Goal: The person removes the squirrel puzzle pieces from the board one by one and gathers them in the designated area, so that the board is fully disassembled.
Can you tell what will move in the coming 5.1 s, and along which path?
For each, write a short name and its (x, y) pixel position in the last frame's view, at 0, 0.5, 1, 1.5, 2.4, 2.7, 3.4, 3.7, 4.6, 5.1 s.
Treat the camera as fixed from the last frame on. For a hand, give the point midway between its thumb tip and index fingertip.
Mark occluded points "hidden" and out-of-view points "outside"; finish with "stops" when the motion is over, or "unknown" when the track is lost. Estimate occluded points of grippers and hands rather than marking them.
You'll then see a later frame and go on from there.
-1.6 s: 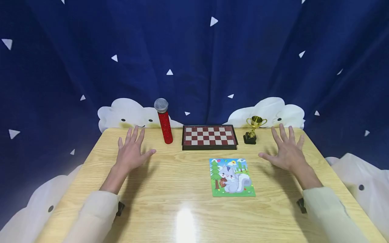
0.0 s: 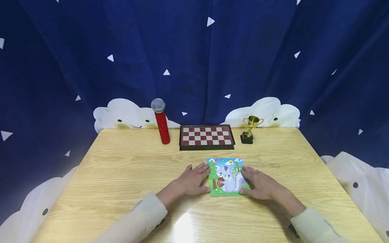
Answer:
square squirrel puzzle board: (228, 177) (227, 177) (217, 178) (203, 179) stops
puzzle piece with two small trees: (237, 165) (236, 166) (227, 166) (214, 167) stops
puzzle piece with sky and squirrel ear: (227, 165) (226, 166) (216, 166) (203, 167) stops
puzzle piece with green treetop and cloud: (214, 166) (213, 167) (204, 167) (191, 168) stops
puzzle piece with white squirrel tail: (239, 177) (239, 177) (228, 178) (214, 178) (212, 178) hidden hidden hidden hidden hidden
puzzle piece with squirrel face: (228, 176) (227, 177) (216, 177) (203, 179) stops
left hand: (212, 178) (212, 182) (203, 183) (189, 186) (192, 173) (201, 166) (212, 167) (213, 168) (212, 168) (210, 164)
right hand: (242, 180) (241, 181) (232, 183) (218, 184) (216, 185) (212, 189) stops

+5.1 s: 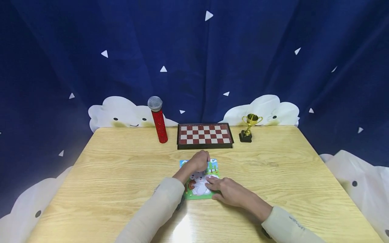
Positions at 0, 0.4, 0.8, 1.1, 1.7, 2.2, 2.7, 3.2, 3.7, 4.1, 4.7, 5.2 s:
puzzle piece with two small trees: (212, 167) (212, 166) (211, 165) (207, 161) (170, 163) (161, 167) stops
left hand: (208, 163) (211, 161) (212, 159) (207, 155) (172, 156) (163, 160) (164, 161) (167, 158) (193, 161) (203, 167) (205, 172) (205, 175)

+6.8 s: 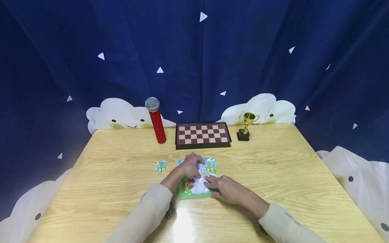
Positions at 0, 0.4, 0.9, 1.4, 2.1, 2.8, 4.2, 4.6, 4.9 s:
puzzle piece with sky and squirrel ear: (199, 165) (200, 165) (200, 165) (184, 160) (151, 163) (147, 167) stops
left hand: (204, 171) (204, 169) (202, 160) (187, 154) (154, 155) (151, 161) (189, 164) (191, 172) (191, 173)

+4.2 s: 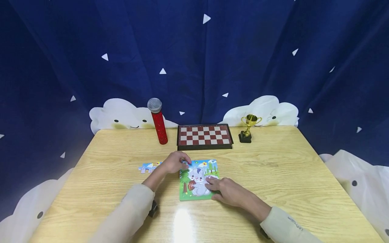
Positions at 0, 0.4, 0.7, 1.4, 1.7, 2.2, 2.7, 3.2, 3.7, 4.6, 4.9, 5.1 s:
puzzle piece with green treetop and cloud: (187, 167) (188, 167) (188, 167) (189, 166) (187, 166) (183, 166) (160, 165) (138, 168) (134, 171) stops
left hand: (191, 165) (193, 173) (192, 174) (193, 167) (191, 161) (185, 158) (163, 157) (143, 159) (139, 163) (140, 162) (150, 158) (164, 159)

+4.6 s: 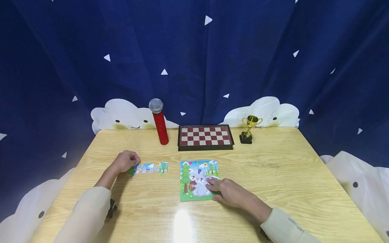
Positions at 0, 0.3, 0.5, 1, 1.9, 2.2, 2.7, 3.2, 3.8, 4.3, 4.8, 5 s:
puzzle piece with white squirrel tail: hidden hidden hidden (212, 179) (212, 179) (212, 179) (212, 178) (210, 178) (185, 173) (165, 179) (160, 182) (160, 182)
left hand: (141, 162) (151, 159) (165, 159) (193, 165) (210, 172) (210, 173) (210, 172) (209, 170) (184, 166) (166, 171) (161, 175) (161, 176)
right hand: (210, 192) (210, 192) (210, 194) (218, 193) stops

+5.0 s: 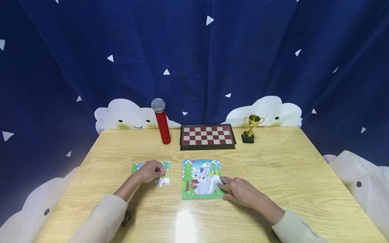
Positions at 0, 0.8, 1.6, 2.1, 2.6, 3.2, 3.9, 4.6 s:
puzzle piece with squirrel face: (202, 178) (202, 178) (202, 178) (202, 177) (202, 178) (201, 174) (182, 176) (152, 178)
left hand: (164, 175) (171, 169) (199, 172) (202, 170) (203, 169) (203, 168) (183, 165) (155, 168)

